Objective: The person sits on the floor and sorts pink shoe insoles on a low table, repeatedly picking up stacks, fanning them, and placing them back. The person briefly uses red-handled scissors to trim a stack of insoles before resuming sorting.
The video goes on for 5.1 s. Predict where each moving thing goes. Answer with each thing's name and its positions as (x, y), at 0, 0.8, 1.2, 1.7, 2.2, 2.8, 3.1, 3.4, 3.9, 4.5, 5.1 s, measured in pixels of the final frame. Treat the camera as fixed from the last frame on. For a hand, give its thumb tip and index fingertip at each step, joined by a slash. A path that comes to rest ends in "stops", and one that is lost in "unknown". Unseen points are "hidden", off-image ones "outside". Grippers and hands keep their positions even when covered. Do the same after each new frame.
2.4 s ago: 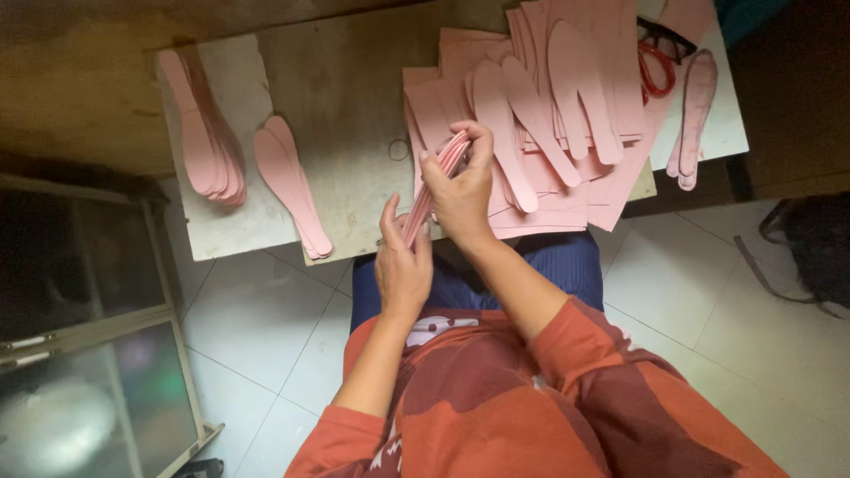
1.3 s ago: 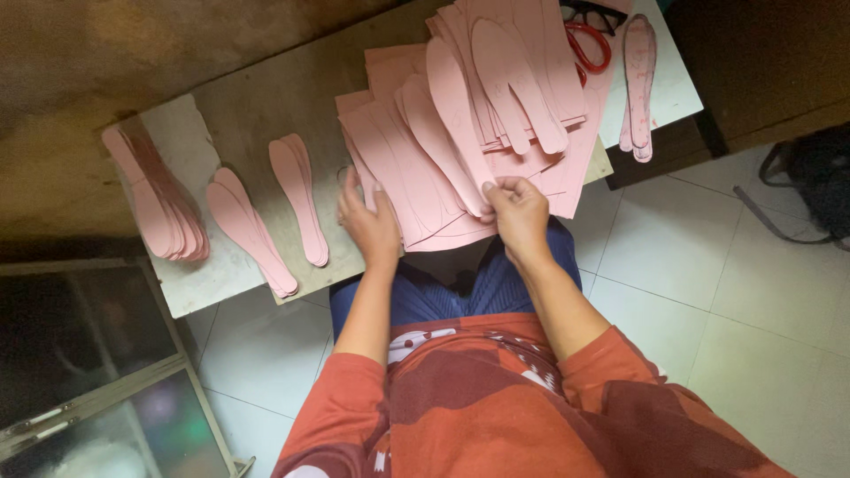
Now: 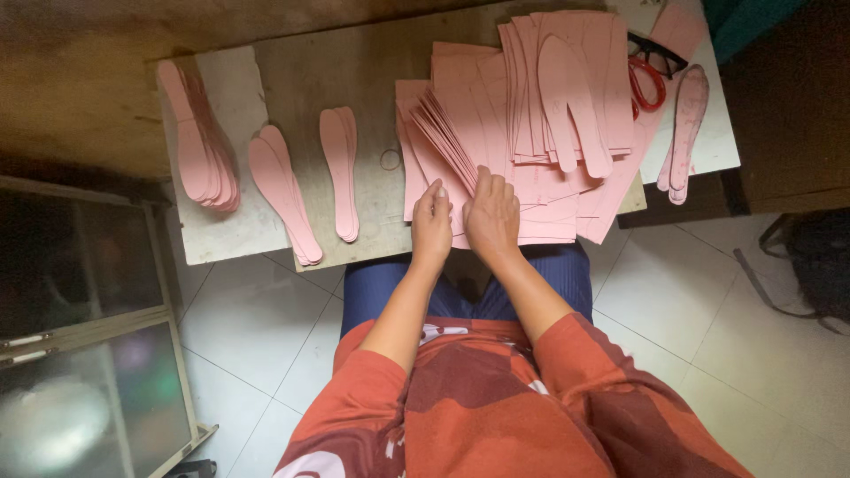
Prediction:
large stack of pink insoles: (449, 146) (439, 202) (442, 213) (439, 213) (442, 215) (439, 218) (439, 217) (441, 215) (446, 216) (434, 210) (417, 208)
single pink insole: hidden hidden hidden hidden hidden hidden hidden hidden (513, 231) (485, 228) (487, 179)
left hand: (442, 192)/(440, 182) (450, 232)/(457, 222) (449, 241)/(451, 219) (446, 233)/(449, 222) (454, 239)/(442, 224) (450, 239)/(431, 215) (455, 239)/(433, 219) (458, 240)/(424, 215) (453, 238)/(438, 219) (456, 237)/(448, 218) (419, 227)/(438, 221)
right hand: (474, 202)/(484, 168) (471, 211)/(482, 203) (497, 214)/(502, 207) (506, 206)/(498, 203) (481, 221)/(476, 208) (496, 212)/(480, 208) (498, 215)/(486, 206) (491, 220)/(487, 207) (493, 220)/(496, 199) (500, 207)/(475, 197) (493, 170)/(491, 149)

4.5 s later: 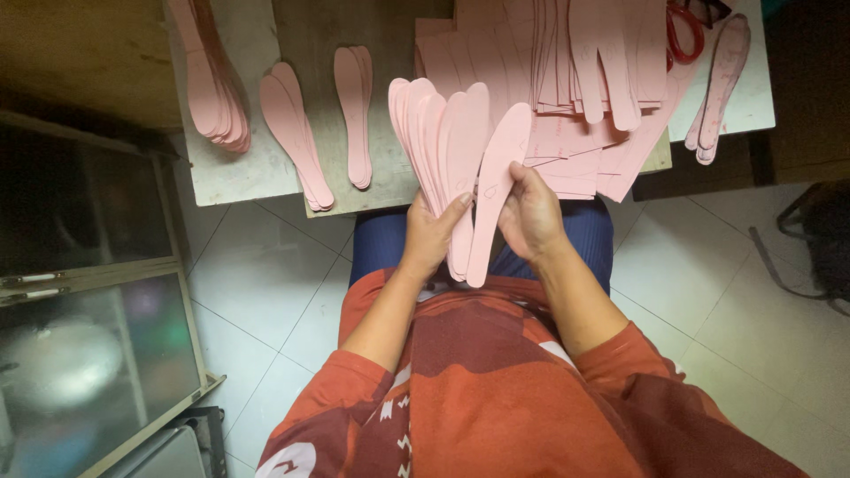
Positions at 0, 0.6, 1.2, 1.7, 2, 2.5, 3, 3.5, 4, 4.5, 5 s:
large stack of pink insoles: (445, 166) (428, 163) (450, 171) (445, 170) (456, 173) (456, 177) (463, 175) (457, 177) stops
single pink insole: (497, 186) (493, 135) (478, 86) stops
left hand: (466, 196)/(458, 177) (428, 184)/(447, 180) (459, 199)/(452, 179) (466, 200)/(441, 175) (464, 200)/(451, 179) (455, 212)/(456, 182) (472, 215)/(460, 188) (451, 199)/(453, 183) (458, 206)/(447, 188) (457, 205)/(456, 191) (437, 199)/(453, 182)
right hand: (513, 166)/(487, 156) (507, 129)/(506, 108) (481, 170)/(480, 160) (478, 187)/(475, 176) (494, 178)/(485, 169) (499, 175)/(485, 169) (494, 177)/(485, 166) (480, 184)/(473, 175) (473, 192)/(469, 184) (480, 186)/(476, 174) (494, 178)/(486, 166)

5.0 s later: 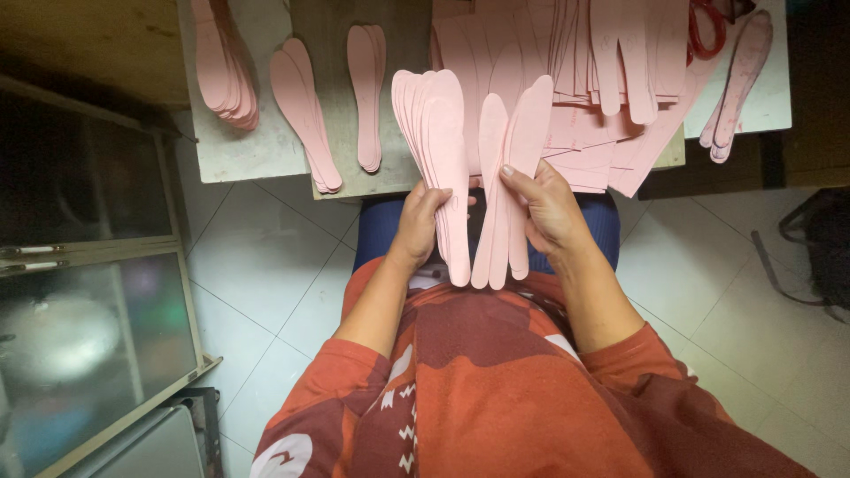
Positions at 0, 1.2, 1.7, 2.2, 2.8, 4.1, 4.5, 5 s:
large stack of pink insoles: (465, 170) (462, 170) (484, 173) (492, 180) (492, 187) (488, 199) (493, 191) (475, 207)
left hand: (446, 190)/(463, 173) (451, 180)/(456, 183) (475, 196)/(465, 176) (470, 205)/(462, 172) (473, 213)/(464, 173) (479, 220)/(476, 187) (480, 218)/(472, 203) (457, 225)/(450, 212)
right hand: (506, 170)/(498, 157) (508, 174)/(500, 157) (509, 174)/(500, 158) (530, 179)/(515, 165) (542, 202)/(515, 185) (529, 238)/(500, 207) (533, 214)/(511, 160) (511, 244)/(501, 199)

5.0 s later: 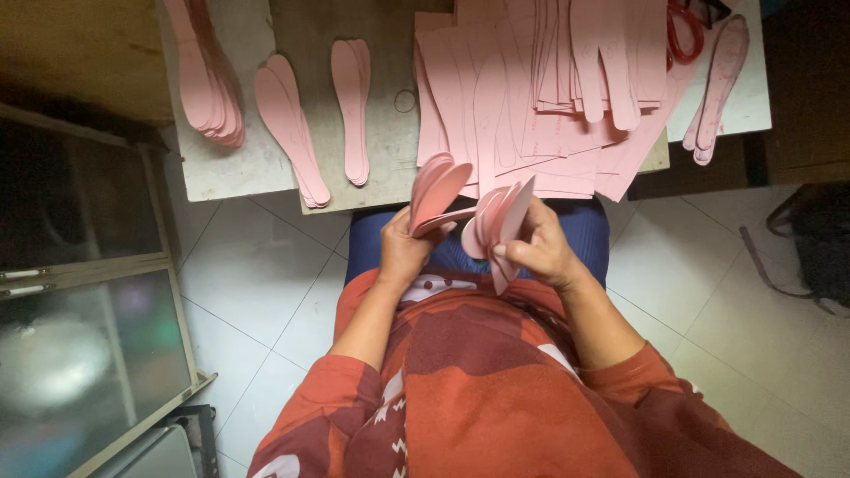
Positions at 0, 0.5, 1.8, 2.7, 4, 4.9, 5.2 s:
large stack of pink insoles: (465, 212) (423, 212) (421, 191) (417, 191) (432, 192) stops
left hand: (447, 230)/(441, 217) (439, 221)/(426, 213) (424, 203)/(420, 189) (419, 207)/(412, 185) (407, 191)/(429, 184) (441, 206)/(439, 192) (435, 208)/(435, 194)
right hand: (501, 248)/(490, 204) (477, 276)/(448, 231) (439, 191)/(448, 174) (485, 180)/(454, 175) (479, 191)/(468, 180) (465, 201)/(460, 188) (492, 188)/(487, 175)

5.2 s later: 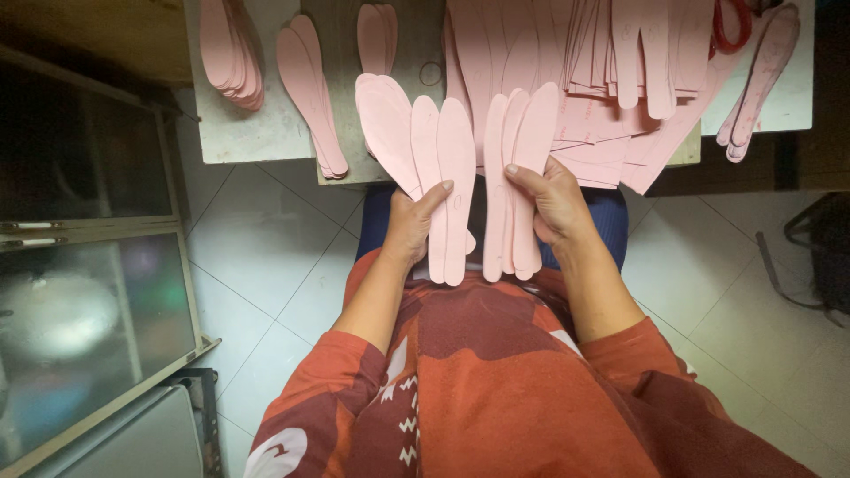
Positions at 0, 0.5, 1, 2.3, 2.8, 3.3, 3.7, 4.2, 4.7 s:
left hand: (450, 185)/(450, 171) (429, 169)/(457, 175) (432, 173)/(447, 164) (420, 174)/(436, 164) (426, 169)/(439, 158) (446, 172)/(454, 160) (461, 186)/(463, 167) (453, 183)/(459, 168) (434, 170)/(465, 172)
right hand: (510, 169)/(506, 155) (491, 179)/(484, 164) (511, 175)/(489, 170) (499, 181)/(485, 175) (483, 187)/(475, 169) (482, 185)/(480, 164) (485, 185)/(482, 168) (502, 179)/(499, 167) (503, 174)/(499, 159)

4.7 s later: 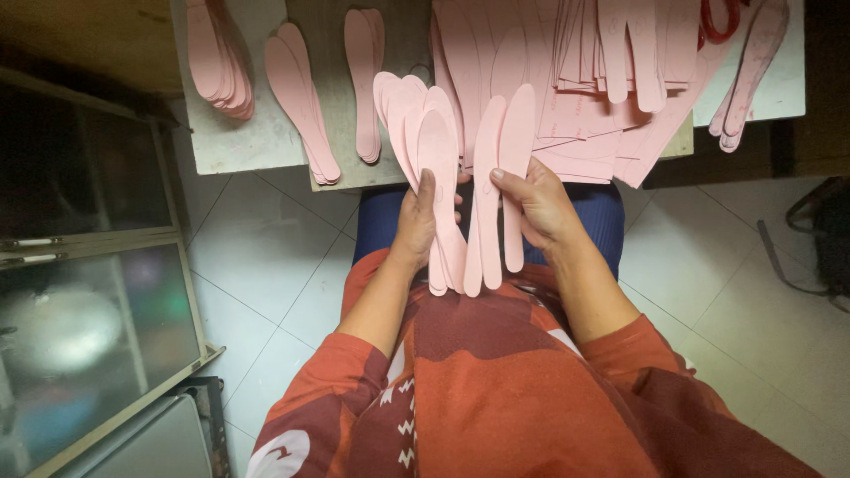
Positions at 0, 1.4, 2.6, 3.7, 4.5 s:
large stack of pink insoles: (454, 173) (449, 173) (442, 174) (409, 167) (498, 174)
single pink insole: (510, 64) (510, 64) (510, 64) (501, 96) (710, 55)
left hand: (425, 171)/(457, 173) (454, 182)/(446, 168) (451, 189)/(442, 171) (432, 174)/(436, 177) (517, 210)/(509, 204)
right hand: (493, 173)/(489, 158) (483, 182)/(483, 160) (475, 195)/(462, 164) (475, 189)/(473, 150) (657, 73)/(681, 55)

